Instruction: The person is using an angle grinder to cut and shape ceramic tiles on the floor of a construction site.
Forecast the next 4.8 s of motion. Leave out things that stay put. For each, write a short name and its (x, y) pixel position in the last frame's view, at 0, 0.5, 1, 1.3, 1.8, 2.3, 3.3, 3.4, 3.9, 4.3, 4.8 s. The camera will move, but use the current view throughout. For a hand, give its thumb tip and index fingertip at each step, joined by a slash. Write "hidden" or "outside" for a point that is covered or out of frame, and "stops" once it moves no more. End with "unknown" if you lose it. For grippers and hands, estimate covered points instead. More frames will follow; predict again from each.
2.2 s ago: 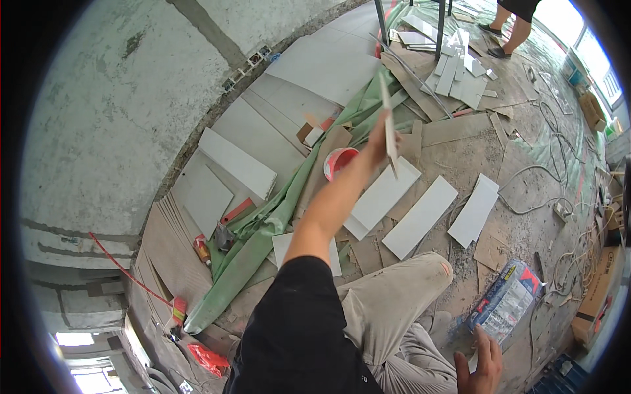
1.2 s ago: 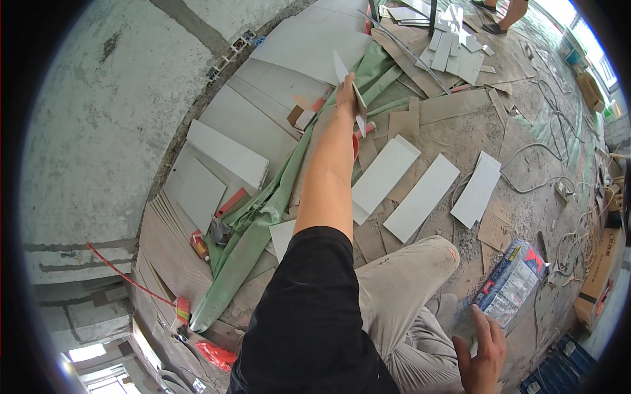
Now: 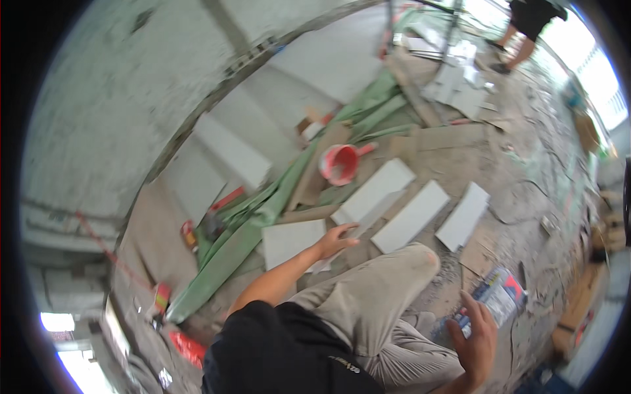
long white ceramic tile: (359, 230) (366, 223) (406, 222) (439, 269) (442, 272) (441, 273) (439, 272) (437, 274) (429, 230) (410, 210) (478, 237)
left hand: (360, 242)/(362, 226) (358, 243)/(361, 219) (381, 244)/(389, 218) (408, 277)/(429, 254) (408, 286)/(428, 263) (413, 284)/(429, 257) (418, 287)/(435, 261) (418, 291)/(437, 267) (419, 253)/(429, 220) (413, 224)/(412, 197) (485, 240)/(479, 237)
right hand: (453, 327)/(468, 296) (452, 331)/(473, 304) (463, 313)/(481, 291) (473, 294)/(490, 274) (442, 297)/(456, 274) (443, 297)/(455, 271) (447, 312)/(465, 289) (449, 313)/(466, 290) (513, 343)/(535, 327) (438, 323)/(447, 316) (440, 305)/(442, 300)

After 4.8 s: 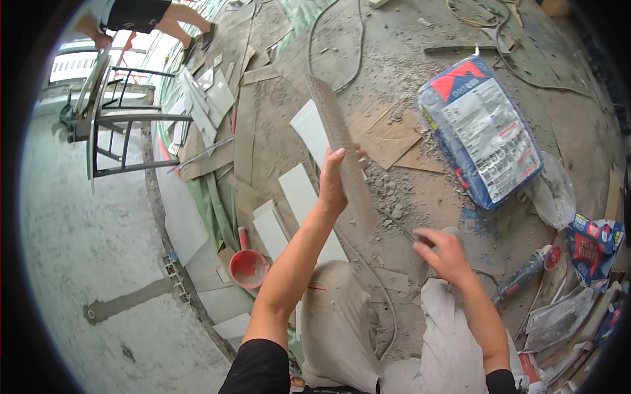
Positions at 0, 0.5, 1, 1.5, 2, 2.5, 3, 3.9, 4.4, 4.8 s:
long white ceramic tile: (342, 153) (403, 166) (397, 169) (396, 177) (396, 178) (412, 174) (423, 176) (334, 216) (318, 224) (319, 217)
long white ceramic tile: (307, 207) (307, 207) (307, 207) (307, 207) (307, 207) (307, 207) (307, 207) (280, 226) (257, 200) (305, 186)
left hand: (340, 150)/(351, 142) (397, 157)/(417, 158) (416, 174)/(388, 156) (424, 180)/(382, 166) (430, 177)/(384, 159) (450, 184)/(401, 146) (333, 221)/(299, 214) (297, 231)/(264, 219) (263, 216)/(254, 185) (305, 210)/(316, 167)
right hand: (417, 247)/(418, 233) (420, 232)/(428, 204) (411, 241)/(418, 211) (424, 226)/(429, 223) (433, 225)/(435, 209) (440, 222)/(446, 209) (448, 224)/(452, 216) (378, 242)/(381, 237) (338, 251)/(342, 243) (389, 242)/(392, 241)

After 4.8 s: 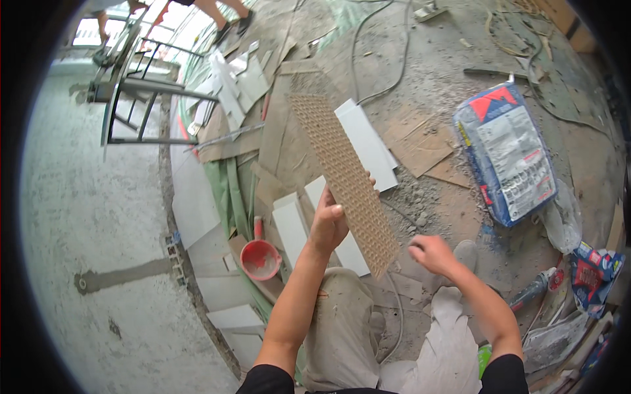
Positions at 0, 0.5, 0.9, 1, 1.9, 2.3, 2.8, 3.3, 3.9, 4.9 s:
long white ceramic tile: (347, 181) (466, 156) (467, 160) (473, 158) (477, 170) (477, 170) (477, 170) (477, 170) (467, 169) (467, 170)
angle grinder with red disc: (535, 289) (535, 289) (535, 289) (535, 289) (525, 285) (540, 248) (523, 220) (518, 177) (449, 129) (448, 126)
left hand: (344, 206)/(353, 166) (481, 192)/(451, 159) (484, 188)/(459, 163) (487, 188)/(464, 163) (447, 176)/(446, 165) (477, 214)/(476, 208) (480, 283)/(494, 282) (477, 225)/(477, 179) (485, 205)/(478, 161) (485, 206)/(478, 163)
right hand: (408, 248)/(410, 247) (474, 221)/(482, 213) (483, 204)/(489, 200) (487, 204)/(494, 200) (520, 285)/(526, 291) (515, 265)/(521, 259) (499, 240)/(506, 234) (498, 200)/(508, 189) (448, 157)/(461, 134) (446, 150)/(457, 131)

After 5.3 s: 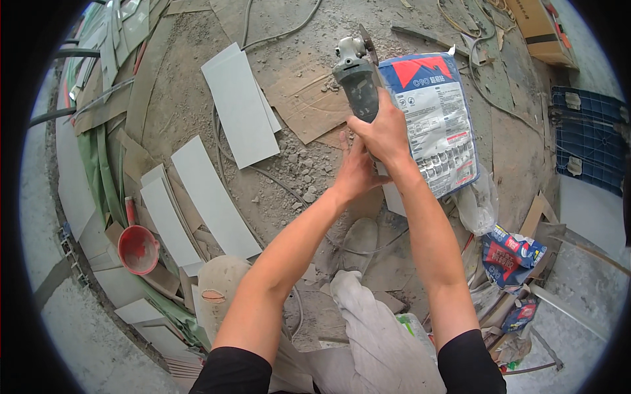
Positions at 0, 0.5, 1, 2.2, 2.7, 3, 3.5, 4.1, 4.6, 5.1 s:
angle grinder with red disc: (361, 87) (360, 86) (361, 88) (360, 93) (363, 98) (366, 101) (367, 106) (370, 114) (370, 118) (373, 125)
left hand: (392, 183)/(386, 132) (391, 183)/(385, 131) (390, 181)/(385, 135) (390, 179)/(384, 132) (388, 178)/(386, 134) (390, 178)/(386, 135) (383, 176)/(384, 137) (380, 172)/(381, 132) stops
right hand: (352, 117)/(369, 97) (351, 116)/(370, 97) (352, 116)/(370, 99) (352, 120)/(370, 105) (353, 126)/(372, 112) (354, 130)/(376, 117) (356, 134)/(377, 120) (359, 141)/(378, 127) (359, 145)/(377, 129) (361, 152)/(380, 137)

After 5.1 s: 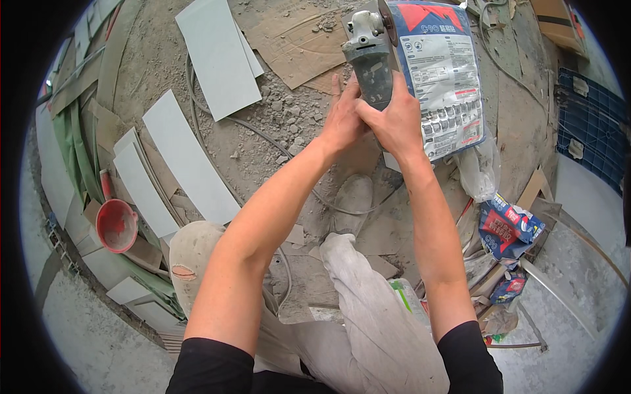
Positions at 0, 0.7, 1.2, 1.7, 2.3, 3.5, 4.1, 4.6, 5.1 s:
angle grinder with red disc: (373, 69) (376, 80) (375, 74) (377, 86) (379, 93) (383, 109) (386, 117) (387, 122) (389, 128)
left hand: (380, 122)/(384, 82) (377, 114)/(385, 87) (377, 110)/(384, 85) (376, 109)/(385, 89) (371, 103)/(384, 88) (375, 116)/(386, 87) stops
right hand: (358, 98)/(380, 83) (362, 110)/(383, 87) (362, 105)/(383, 85) (365, 116)/(385, 93) (366, 124)/(389, 99) (371, 139)/(392, 114) (373, 147)/(394, 120) (374, 153)/(395, 127) (375, 158)/(397, 134)

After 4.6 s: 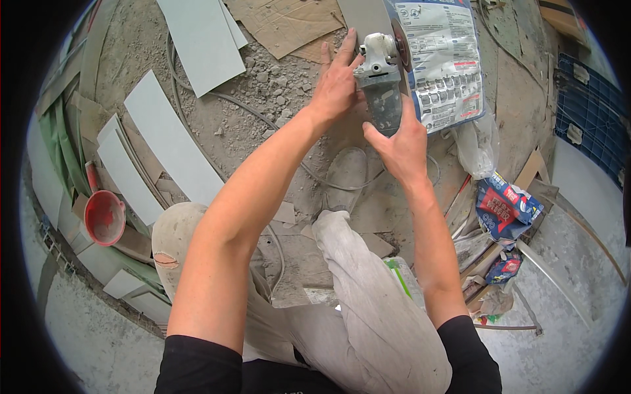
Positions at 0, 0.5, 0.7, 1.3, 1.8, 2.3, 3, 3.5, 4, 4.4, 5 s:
long white ceramic tile: (373, 59) (373, 59) (374, 59) (376, 60) (377, 60) (380, 59) (384, 59) (378, 57) (382, 58) (382, 55) (386, 62)
angle grinder with red disc: (383, 92) (384, 98) (385, 100) (384, 98) (386, 102) (389, 109) (390, 107) (383, 106) (389, 116) (390, 117) (394, 126)
left hand: (363, 93)/(377, 53) (367, 92)/(379, 41) (369, 90)/(380, 40) (363, 91)/(378, 48) (374, 78)/(373, 33) (368, 74)/(374, 34) (376, 82)/(381, 38) (371, 76)/(375, 35) (363, 75)/(373, 33) (362, 76)/(372, 32) (371, 93)/(377, 32)
right hand: (369, 124)/(390, 97) (370, 130)/(393, 104) (370, 132)/(393, 106) (370, 129)/(392, 102) (372, 134)/(395, 107) (373, 140)/(398, 114) (375, 137)/(401, 110) (369, 138)/(395, 110) (374, 148)/(398, 121) (374, 150)/(397, 123) (377, 156)/(400, 130)

